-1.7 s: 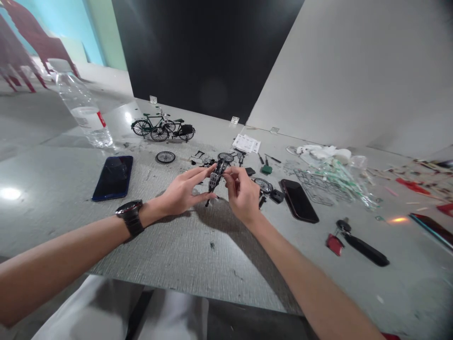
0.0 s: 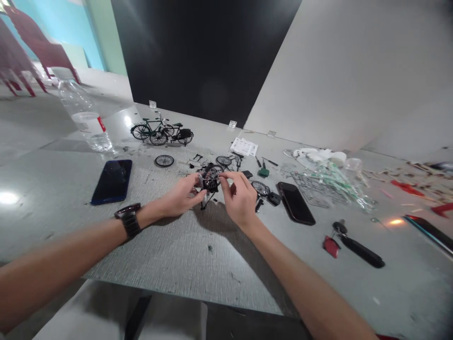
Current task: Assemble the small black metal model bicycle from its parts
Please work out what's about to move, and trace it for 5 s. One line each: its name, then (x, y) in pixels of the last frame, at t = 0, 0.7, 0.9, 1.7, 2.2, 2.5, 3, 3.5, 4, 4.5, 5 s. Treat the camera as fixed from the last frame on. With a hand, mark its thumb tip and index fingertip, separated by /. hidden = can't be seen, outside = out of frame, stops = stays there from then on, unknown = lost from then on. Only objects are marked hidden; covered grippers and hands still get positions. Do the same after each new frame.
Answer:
partly assembled black model bicycle frame with wheel: (211, 181) (213, 185) (212, 183) (205, 173) (202, 169) (204, 171) (201, 175) (195, 168) (195, 167) (195, 168) (200, 172)
left hand: (207, 191)/(208, 186) (211, 192)/(206, 191) (211, 187)/(204, 190) (201, 172)/(206, 167) (202, 177)/(209, 162) (202, 179)/(211, 163) (201, 177)/(207, 170) (188, 163)/(194, 158) (187, 162)/(192, 156) (187, 162)/(192, 157) (193, 169)/(200, 161)
right hand: (223, 179)/(220, 176) (222, 177)/(219, 177) (221, 176)/(218, 177) (213, 162)/(221, 160) (208, 168)/(216, 164) (210, 170)/(215, 168) (208, 176)/(210, 176) (174, 236)/(191, 225) (211, 175)/(217, 183) (209, 183)/(209, 185) (207, 175)/(209, 171)

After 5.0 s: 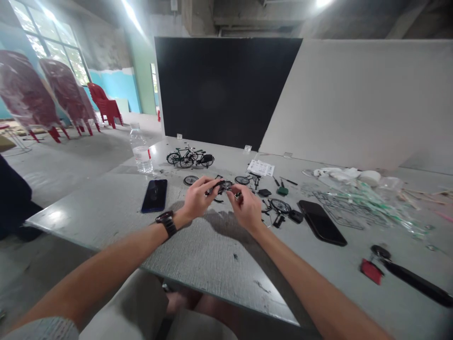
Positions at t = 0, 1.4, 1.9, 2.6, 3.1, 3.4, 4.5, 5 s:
left hand: (218, 186)/(223, 180) (222, 193)/(229, 185) (221, 190)/(217, 173) (225, 193)/(221, 196) (225, 197)/(221, 200) stops

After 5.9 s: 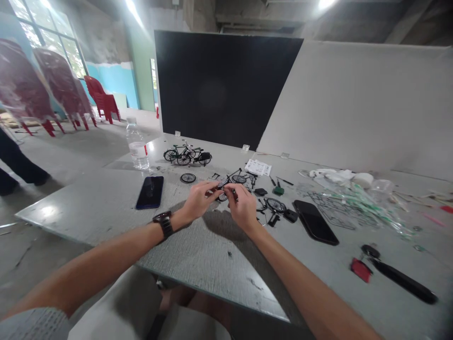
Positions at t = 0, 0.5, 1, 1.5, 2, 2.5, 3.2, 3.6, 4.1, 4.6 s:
left hand: (222, 191)/(223, 185) (222, 190)/(225, 184) (222, 191)/(221, 187) (219, 190)/(213, 186) (219, 192)/(215, 185) (221, 199)/(220, 185) (221, 197)/(220, 185) (221, 196)/(220, 184) (217, 188)/(213, 178) (216, 187)/(213, 179)
right hand: (227, 189)/(224, 188) (227, 188)/(223, 189) (225, 190)/(223, 189) (222, 193)/(217, 187) (221, 192)/(218, 187) (223, 192)/(222, 194) (223, 193)/(221, 195) (223, 194)/(221, 194) (225, 189)/(231, 191) (227, 189)/(234, 190)

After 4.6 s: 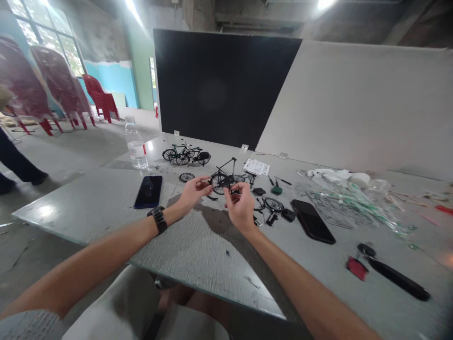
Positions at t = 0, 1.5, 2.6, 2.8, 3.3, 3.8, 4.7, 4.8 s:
partly assembled black model bicycle frame with wheel: (223, 178) (215, 179) (213, 186) (214, 187) (213, 183) (210, 184) stops
left hand: (214, 187)/(212, 178) (218, 191)/(217, 175) (206, 187)/(211, 187) (205, 187)/(213, 187) (203, 180)/(200, 160) (208, 191)/(207, 169) (211, 190)/(208, 183) (211, 191)/(209, 185)
right hand: (226, 188)/(233, 190) (214, 198)/(219, 188) (213, 198)/(217, 190) (212, 198)/(217, 190) (215, 195)/(217, 186) stops

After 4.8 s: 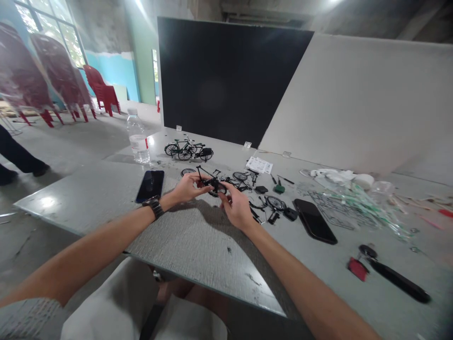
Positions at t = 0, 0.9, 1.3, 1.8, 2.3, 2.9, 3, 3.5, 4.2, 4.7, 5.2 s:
partly assembled black model bicycle frame with wheel: (211, 182) (208, 183) (208, 185) (209, 187) (211, 186) (201, 178) (201, 177) (207, 185) (213, 189) (209, 184) (205, 183)
left hand: (213, 187)/(212, 181) (215, 191)/(214, 185) (216, 192)/(217, 187) (218, 193)/(216, 189) (217, 191)/(215, 184) (212, 179)/(209, 180) (212, 178)/(209, 181) (216, 190)/(215, 185) (217, 196)/(222, 179) (216, 187)/(219, 170) (214, 184)/(211, 163)
right hand: (220, 193)/(217, 183) (219, 193)/(216, 183) (220, 194)/(217, 182) (219, 193)/(218, 188) (222, 191)/(221, 189) (215, 200)/(215, 194) (215, 200)/(215, 194) (220, 191)/(219, 180) (223, 190)/(220, 189) (225, 188)/(226, 183) (226, 187)/(225, 184)

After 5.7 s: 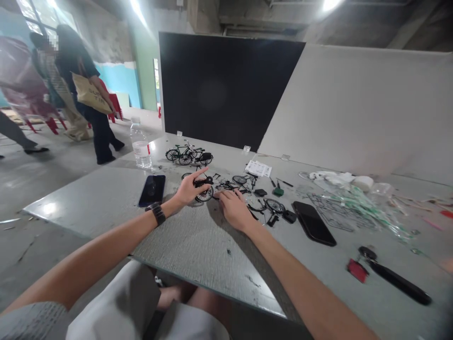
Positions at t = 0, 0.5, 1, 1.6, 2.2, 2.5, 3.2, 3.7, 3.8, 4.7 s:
partly assembled black model bicycle frame with wheel: (203, 186) (200, 183) (203, 187) (203, 186) (203, 186) (204, 187) (207, 191) (209, 193) stops
left hand: (211, 185)/(208, 167) (207, 180)/(204, 168) (210, 184)/(209, 176) (210, 184)/(208, 177) (210, 184)/(209, 176) (211, 187)/(212, 176) (214, 193)/(214, 179) (215, 195)/(217, 181) stops
right hand: (223, 200)/(213, 197) (222, 201)/(213, 196) (212, 197)/(212, 188) (216, 197)/(215, 192) (219, 191)/(215, 186) (222, 189)/(216, 187) (221, 188)/(219, 186) (222, 188)/(221, 187) stops

